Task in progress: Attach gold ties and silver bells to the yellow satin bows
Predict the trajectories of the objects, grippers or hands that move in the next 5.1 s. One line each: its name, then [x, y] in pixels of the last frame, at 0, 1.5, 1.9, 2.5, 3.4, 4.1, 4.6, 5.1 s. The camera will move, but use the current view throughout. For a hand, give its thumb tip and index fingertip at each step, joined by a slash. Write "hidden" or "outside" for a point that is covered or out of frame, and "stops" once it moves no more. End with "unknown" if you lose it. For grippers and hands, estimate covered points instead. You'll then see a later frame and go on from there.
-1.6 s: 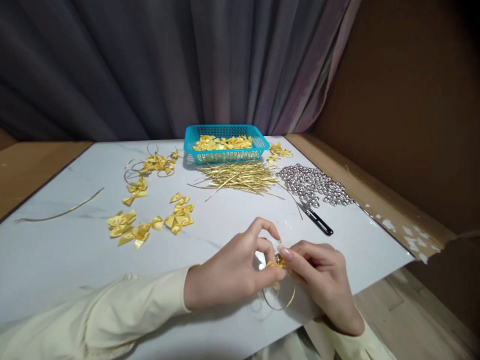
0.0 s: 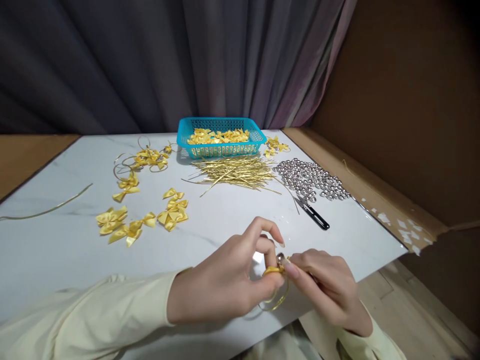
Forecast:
yellow satin bow with gold loop and silver bell: [276, 270] [278, 295] [278, 297] [279, 298] [290, 299] [287, 296] [285, 294] [285, 288]
needle with thin yellow thread: hidden [302, 279] [299, 275] [300, 274] [306, 271] [303, 269] [308, 268] [316, 270]
left hand: [276, 278]/[280, 254] [275, 303]/[280, 278] [277, 310]/[281, 284] [283, 315]/[280, 284] [303, 335]/[286, 300] [301, 329]/[288, 298] [299, 327]/[285, 290] [301, 318]/[294, 289]
right hand: [293, 268]/[291, 286] [339, 255]/[339, 279] [321, 253]/[323, 277] [326, 244]/[326, 268] [336, 230]/[332, 254] [331, 226]/[326, 249] [349, 226]/[340, 249] [388, 231]/[377, 261]

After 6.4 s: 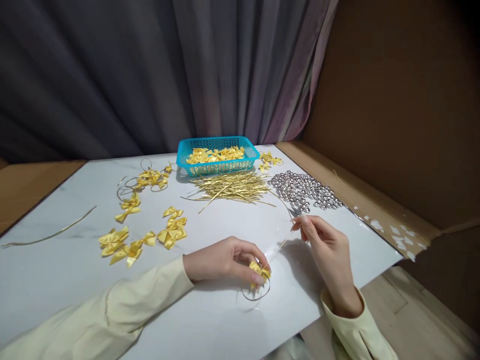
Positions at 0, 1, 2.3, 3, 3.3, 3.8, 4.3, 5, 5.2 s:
yellow satin bow with gold loop and silver bell: [259, 272] [258, 266] [252, 243] [251, 242] [251, 242] [252, 244] [252, 243] [253, 250] [253, 250]
black thread snips: [294, 216] [299, 221] [297, 298] [286, 266] [277, 265] [282, 262] [282, 260] [278, 259] [277, 257]
needle with thin yellow thread: [287, 241] [273, 253] [273, 253] hidden hidden hidden hidden hidden hidden
left hand: [265, 284]/[271, 273] [261, 269]/[267, 263] [252, 249]/[255, 246] [249, 251]/[253, 247] [249, 250]/[251, 248] [251, 251]/[252, 249] [253, 247]/[250, 246] [255, 252]/[251, 248] [255, 251]/[250, 247]
right hand: [302, 220]/[296, 229] [304, 225]/[297, 220] [286, 288]/[285, 284] [289, 262]/[293, 294] [276, 267]/[273, 280] [278, 262]/[278, 275] [275, 261]/[274, 270] [271, 262]/[267, 265] [270, 260]/[266, 264]

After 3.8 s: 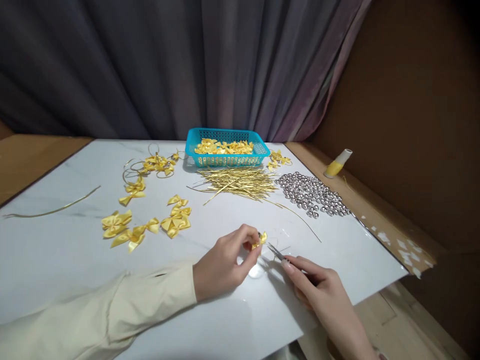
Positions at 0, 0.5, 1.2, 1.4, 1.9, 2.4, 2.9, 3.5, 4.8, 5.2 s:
black thread snips: [289, 263] [289, 262] [285, 259] [284, 257] stops
right hand: [285, 263]/[282, 276] [282, 262]/[278, 270] [277, 262]/[271, 264] [276, 259]/[271, 264] [277, 257]/[272, 263] [279, 254]/[273, 263] [280, 255]/[278, 267] [280, 254]/[275, 262] [282, 257]/[280, 265] [282, 254]/[279, 263]

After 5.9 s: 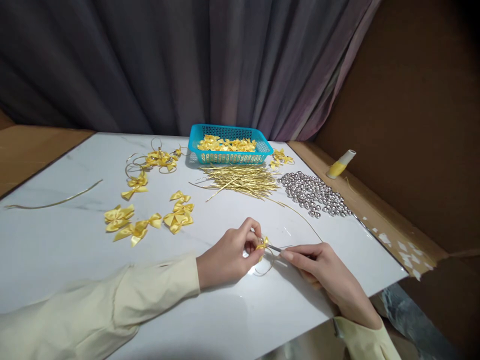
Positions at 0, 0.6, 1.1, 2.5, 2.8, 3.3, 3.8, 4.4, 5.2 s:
black thread snips: [285, 252] [283, 250] [282, 250] [278, 248] [278, 246] [278, 241] [278, 244] [284, 233] [291, 238]
left hand: [262, 249]/[261, 244] [263, 250]/[262, 244] [262, 251]/[262, 244] [261, 254]/[261, 245] [262, 254]/[261, 243] [263, 249]/[258, 239] [262, 250]/[259, 239] [264, 246]/[260, 237] [269, 252]/[279, 240]
right hand: [283, 253]/[280, 262] [282, 251]/[279, 260] [282, 251]/[282, 263] [283, 248]/[286, 258] [281, 247]/[279, 254] [279, 243]/[281, 252] [279, 245]/[285, 253] [288, 233]/[283, 245] [293, 237]/[291, 249]

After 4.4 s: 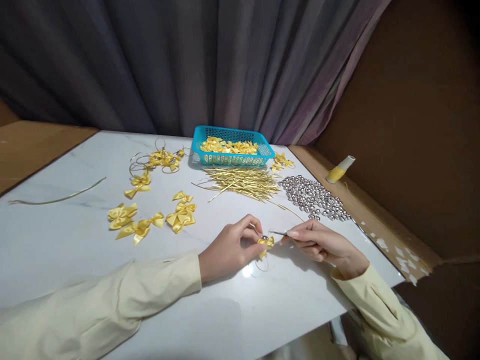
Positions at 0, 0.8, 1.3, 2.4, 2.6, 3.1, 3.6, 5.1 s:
yellow satin bow with gold loop and silver bell: [265, 245] [265, 257] [268, 260] [273, 264] [274, 265] [274, 266] [273, 263] [232, 259]
black thread snips: [285, 235] [291, 241] [328, 232] [320, 255] [319, 259] [300, 258] [302, 253] [291, 243]
left hand: [265, 246]/[262, 238] [271, 252]/[281, 241] [271, 252]/[281, 237] [271, 259]/[284, 245] [272, 259]/[284, 243] [271, 260]/[284, 242] [272, 256]/[284, 236] [250, 233]/[245, 236]
right hand: [289, 235]/[284, 247] [294, 238]/[292, 251] [329, 234]/[321, 242] unknown

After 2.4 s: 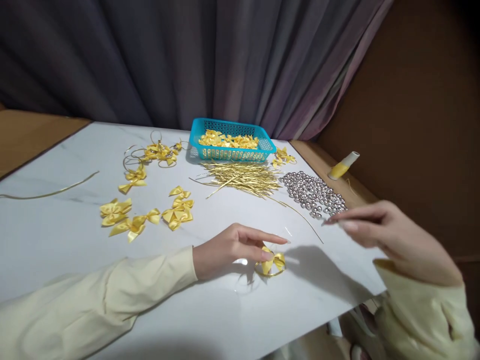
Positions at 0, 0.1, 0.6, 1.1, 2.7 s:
yellow satin bow with gold loop and silver bell: [271, 260] [272, 261] [273, 262] [271, 259] [231, 255]
black thread snips: [321, 254] [320, 257] [301, 257] [303, 251] [291, 240]
left hand: [272, 259]/[285, 244] [273, 259]/[285, 243] [272, 260]/[285, 241] [272, 257]/[285, 235] [250, 231]/[244, 234]

